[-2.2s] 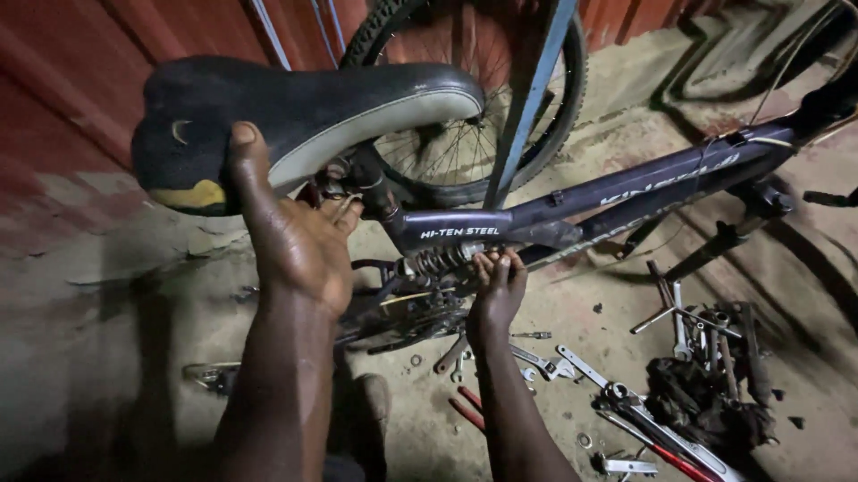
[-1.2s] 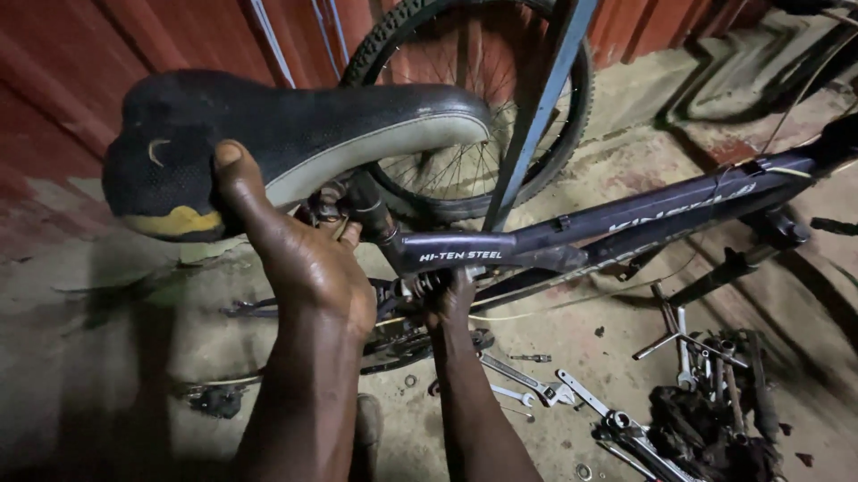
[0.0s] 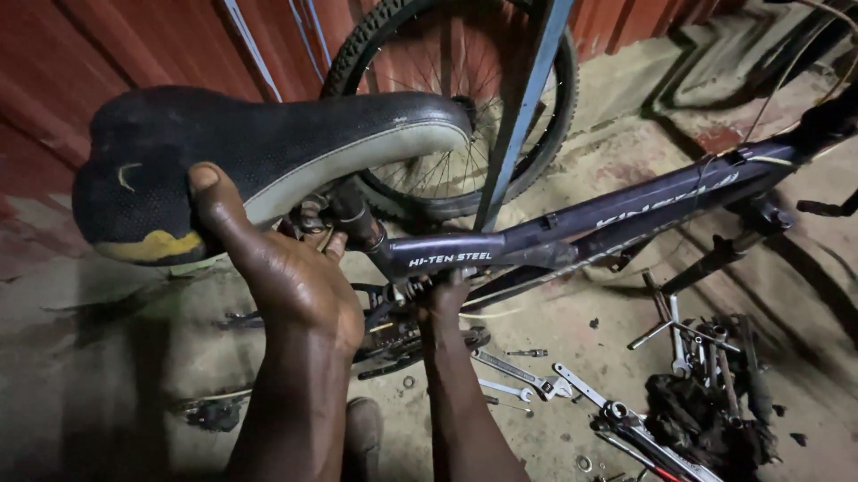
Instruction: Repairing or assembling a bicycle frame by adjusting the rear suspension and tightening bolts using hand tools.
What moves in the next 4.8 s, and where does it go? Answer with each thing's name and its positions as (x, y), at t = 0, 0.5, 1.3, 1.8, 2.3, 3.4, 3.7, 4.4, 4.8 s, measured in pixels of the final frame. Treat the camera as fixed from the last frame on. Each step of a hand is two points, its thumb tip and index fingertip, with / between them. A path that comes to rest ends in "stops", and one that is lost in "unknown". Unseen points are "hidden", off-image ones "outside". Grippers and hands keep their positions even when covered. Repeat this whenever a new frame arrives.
purple bicycle frame with saddle: (511, 245) (510, 246) (501, 245) (494, 244) (487, 245) (467, 243) (439, 234) (433, 225) (424, 224)
left hand: (211, 200)/(227, 172) (217, 203)/(253, 158) (166, 196)/(208, 162) (161, 220)/(246, 171) (159, 180)/(242, 157) (116, 210)/(156, 183) (77, 173)/(112, 193) (65, 176)/(104, 176) (77, 170)/(120, 183)
right hand: (456, 265)/(443, 267) (446, 267)/(436, 271) (506, 274)/(498, 275) (515, 248)/(530, 205) (516, 249)/(527, 210) (644, 158)/(602, 172) (591, 160)/(573, 157) (557, 170)/(558, 148) (546, 167)/(524, 165)

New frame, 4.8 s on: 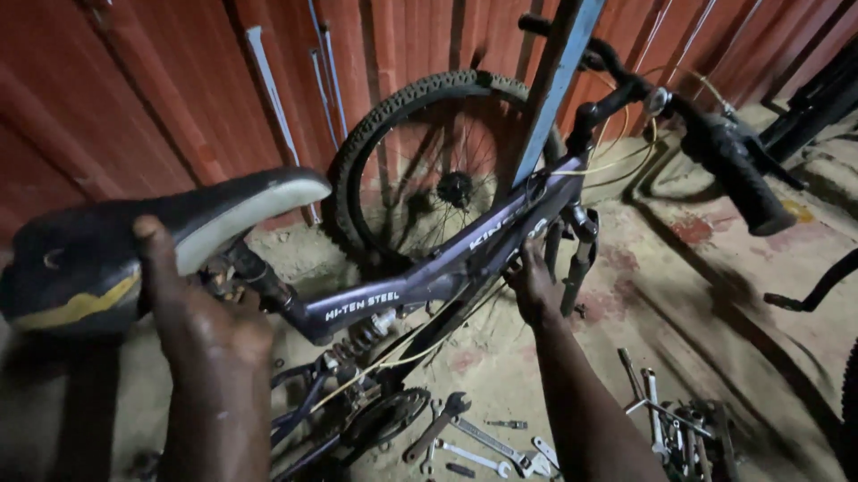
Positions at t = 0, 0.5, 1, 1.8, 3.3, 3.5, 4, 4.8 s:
purple bicycle frame with saddle: (418, 283) (431, 288) (408, 273) (418, 269) (437, 321) (422, 307) (415, 301) (409, 286)
left hand: (150, 231)/(169, 236) (422, 312)/(414, 301) outside (332, 284)/(312, 275) unknown
right hand: (531, 244)/(513, 239) (541, 342)/(537, 330) outside (560, 369)/(546, 358) (592, 237)/(603, 221) (583, 221)/(583, 221) (562, 215)/(572, 219) (567, 215)/(583, 211)

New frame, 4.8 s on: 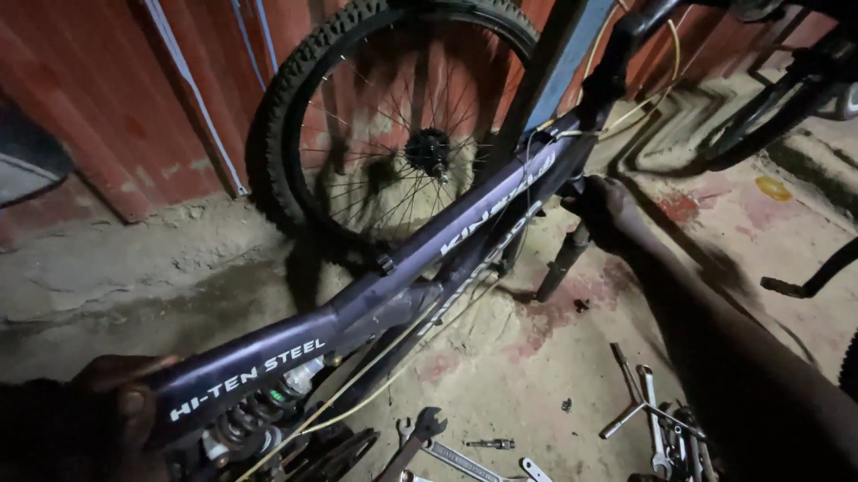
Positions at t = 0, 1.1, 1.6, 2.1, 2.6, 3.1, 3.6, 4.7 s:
purple bicycle frame with saddle: (351, 312) (359, 332) stops
left hand: (113, 407)/(151, 370) outside outside outside outside outside outside outside
right hand: (565, 204)/(585, 198) outside outside outside outside outside outside outside

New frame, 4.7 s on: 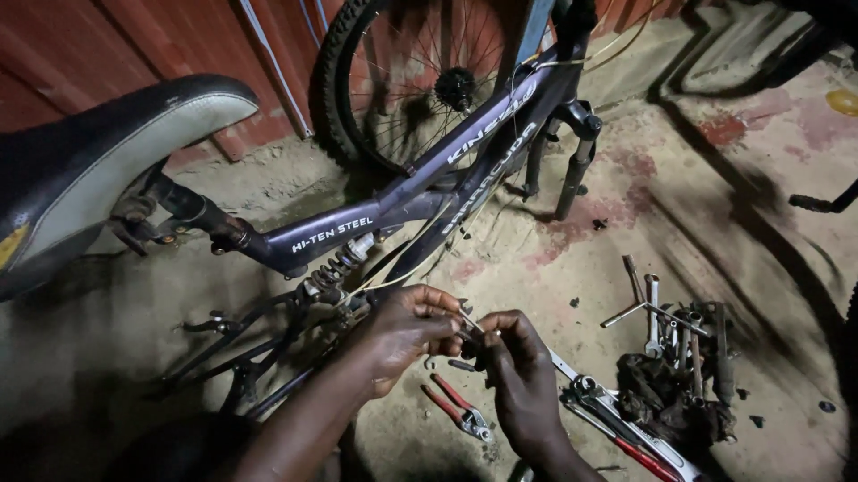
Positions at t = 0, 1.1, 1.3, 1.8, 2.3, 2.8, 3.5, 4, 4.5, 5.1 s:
silver folding hex key tool: (477, 331) (401, 314) (402, 304) (387, 284) (376, 268) (377, 267) (386, 256) (394, 264) (379, 252) (391, 254)
left hand: (456, 330)/(457, 313) (378, 272)/(377, 257) (340, 224)/(335, 196) (365, 237)/(348, 219) (361, 233)/(347, 218) (361, 237)/(344, 218) (359, 237)/(348, 222) (351, 243)/(346, 218) (346, 243)/(341, 213) (350, 239)/(342, 206)
right hand: (490, 338)/(482, 328) (411, 303)/(393, 315) (407, 295)/(392, 316) (396, 255)/(395, 272) (396, 253)/(393, 266) (393, 253)/(388, 265) (398, 249)/(379, 258) (405, 260)/(386, 270) (392, 257)/(389, 275) (398, 256)/(385, 262)

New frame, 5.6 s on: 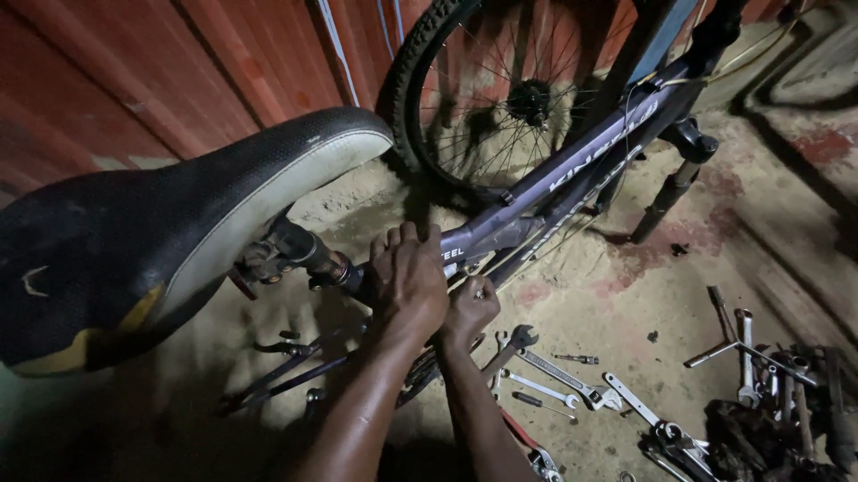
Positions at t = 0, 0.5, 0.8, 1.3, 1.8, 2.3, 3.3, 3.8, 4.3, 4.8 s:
left hand: (425, 274)/(426, 240) (430, 260)/(418, 243) (421, 272)/(423, 241) (416, 257)/(419, 245) (417, 247)/(417, 250) (421, 241)/(409, 256) (412, 254)/(418, 240) (412, 264)/(420, 243) (421, 251)/(430, 239) (450, 247)/(433, 244)
right hand: (476, 278)/(458, 292) (454, 280)/(443, 291) (441, 292)/(440, 298) (452, 293)/(445, 310) (454, 288)/(444, 309) (451, 284)/(437, 297) (463, 285)/(462, 306) (468, 296)/(475, 302) (493, 286)/(493, 277) (494, 292)/(498, 287)

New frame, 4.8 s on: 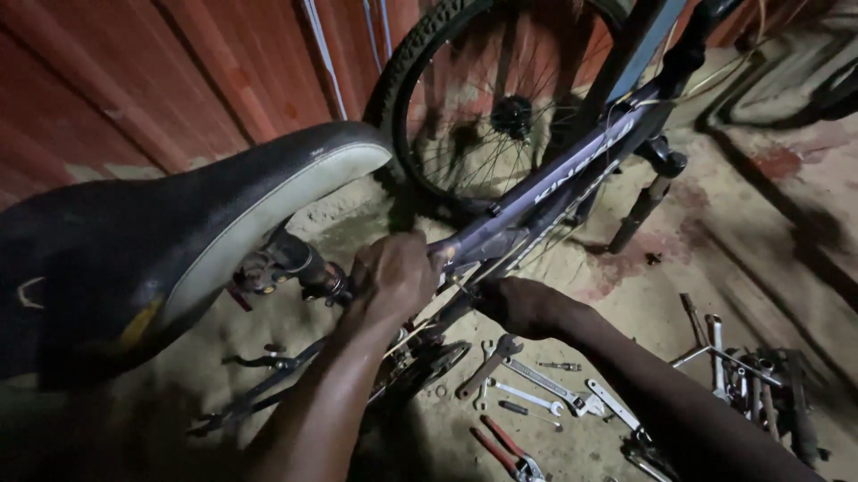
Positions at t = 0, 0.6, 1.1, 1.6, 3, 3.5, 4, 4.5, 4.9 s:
silver folding hex key tool: (472, 295) (474, 307) (464, 306) (471, 324) (435, 334) (421, 343) (460, 305) (463, 289) (465, 288)
left hand: (439, 262)/(422, 260) (488, 260)/(448, 263) (489, 255)/(443, 260) (484, 256)/(446, 254) (488, 259)/(440, 267) (486, 262)/(439, 267) (488, 264)/(444, 271) (486, 259)/(454, 262) (486, 254)/(460, 257)
right hand: (483, 306)/(486, 301) (472, 308)/(461, 315) (448, 307)/(456, 305) (483, 308)/(464, 318) (461, 297)/(458, 307) (459, 296)/(459, 303) (460, 297)/(441, 309) (461, 295)/(463, 293) (458, 294)/(461, 305)

